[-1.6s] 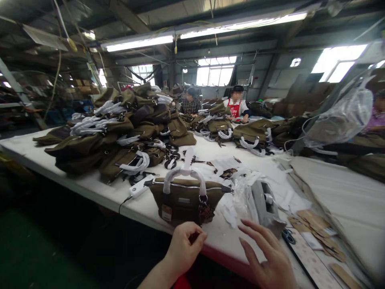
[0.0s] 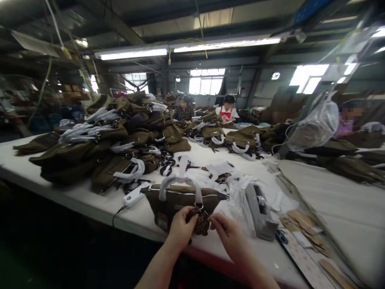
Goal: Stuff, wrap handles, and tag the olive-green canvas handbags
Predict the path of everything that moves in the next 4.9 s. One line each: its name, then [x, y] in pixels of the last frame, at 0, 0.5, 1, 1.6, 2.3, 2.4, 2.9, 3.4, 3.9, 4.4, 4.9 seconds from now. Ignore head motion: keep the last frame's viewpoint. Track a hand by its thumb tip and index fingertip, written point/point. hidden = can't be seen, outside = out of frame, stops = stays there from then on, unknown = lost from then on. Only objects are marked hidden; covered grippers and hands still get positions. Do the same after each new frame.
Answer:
leopard-print charm with tassel: [202, 223] [200, 224] [201, 225] [200, 224] [197, 223] [198, 224] [200, 227] [199, 225] [199, 228] [198, 231] [196, 227]
left hand: [197, 215]/[198, 211] [198, 220]/[199, 215] [197, 222]/[198, 216] [198, 222]/[199, 218] [195, 217]/[197, 215] [195, 219]/[198, 215] [194, 216]/[196, 221] [191, 213]/[193, 219] [193, 216]/[195, 223] [180, 205]/[182, 211] [186, 205]/[185, 212]
right hand: [212, 218]/[209, 226] [210, 217]/[205, 219] [209, 216]/[207, 223] [206, 214]/[205, 222] [202, 217]/[203, 229] [201, 218]/[203, 230] [201, 216]/[201, 229] [199, 209]/[198, 219] [199, 211]/[199, 222] [201, 221]/[199, 227] [200, 212]/[200, 226]

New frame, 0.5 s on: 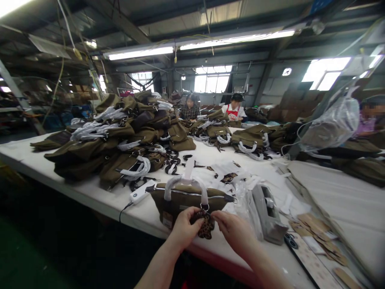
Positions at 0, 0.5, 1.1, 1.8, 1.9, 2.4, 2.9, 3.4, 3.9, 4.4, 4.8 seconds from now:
left hand: [203, 220]/[205, 215] [203, 222]/[204, 216] [203, 222]/[204, 218] [200, 217]/[202, 215] [200, 218]/[203, 215] [200, 215]/[202, 221] [196, 213]/[199, 219] [198, 215]/[200, 222] [186, 204]/[187, 211] [192, 204]/[190, 211] [196, 214]/[198, 217]
right hand: [215, 218]/[211, 219] [215, 216]/[213, 223] [212, 215]/[210, 222] [207, 217]/[208, 229] [207, 218]/[208, 230] [207, 216]/[206, 229] [204, 208]/[204, 219] [204, 211]/[204, 222] [206, 221]/[204, 226] [206, 212]/[206, 226] [206, 213]/[204, 224]

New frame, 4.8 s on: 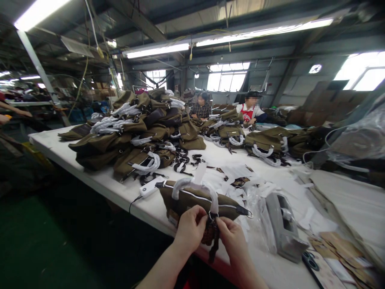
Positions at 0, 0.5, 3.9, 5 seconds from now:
olive-green canvas handbag: [197, 204] [197, 204] [193, 209] [188, 203]
leopard-print charm with tassel: [211, 231] [212, 233] [220, 241] [218, 232]
left hand: [205, 216]/[207, 220] [208, 219]/[213, 223] [224, 215]/[225, 220] [216, 232]/[210, 223]
right hand: [215, 217]/[212, 228] [216, 219]/[212, 228] [229, 219]/[226, 227] [227, 243]/[224, 237]

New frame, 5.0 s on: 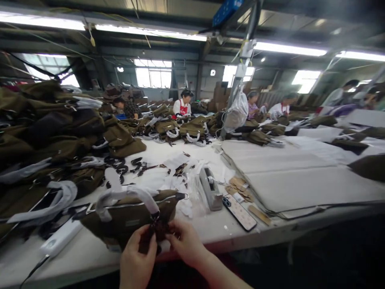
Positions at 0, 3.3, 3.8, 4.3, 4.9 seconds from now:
leopard-print charm with tassel: [159, 232] hidden hidden [155, 235] [152, 245]
white tissue paper sheet: hidden hidden [223, 171] [218, 166] [171, 249]

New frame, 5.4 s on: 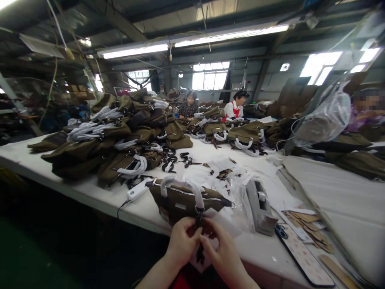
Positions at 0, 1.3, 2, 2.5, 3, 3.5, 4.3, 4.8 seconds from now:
leopard-print charm with tassel: [200, 234] [199, 226] [199, 222] [201, 222] [200, 223] [197, 231] hidden hidden
white tissue paper sheet: [201, 255] [197, 248] [198, 244] [200, 248] [202, 246] [195, 246] [188, 244] [188, 249]
left hand: [201, 228]/[204, 229] [198, 236]/[200, 226] [195, 208]/[202, 215] [200, 206]/[202, 209] [203, 210]/[202, 208] [204, 213]/[205, 209] [200, 218]/[201, 211] [196, 217]/[197, 219]
right hand: [203, 235]/[203, 224] [201, 219]/[201, 224] [203, 222]/[201, 227] [205, 241]/[204, 251] [220, 224]/[223, 225] [198, 214]/[200, 222] stops

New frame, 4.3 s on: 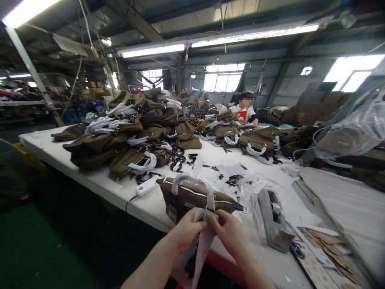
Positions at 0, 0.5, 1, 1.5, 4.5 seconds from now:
white tissue paper sheet: [197, 249] [197, 254] [197, 255] [202, 245] [214, 233]
left hand: [212, 224]/[212, 216] [207, 222]/[208, 224] [209, 214]/[204, 216] [203, 206]/[206, 206] [219, 224]/[215, 224]
right hand: [209, 215]/[213, 226] [207, 216]/[210, 225] [208, 217]/[214, 228] [211, 214]/[212, 226] [286, 245]/[283, 255]

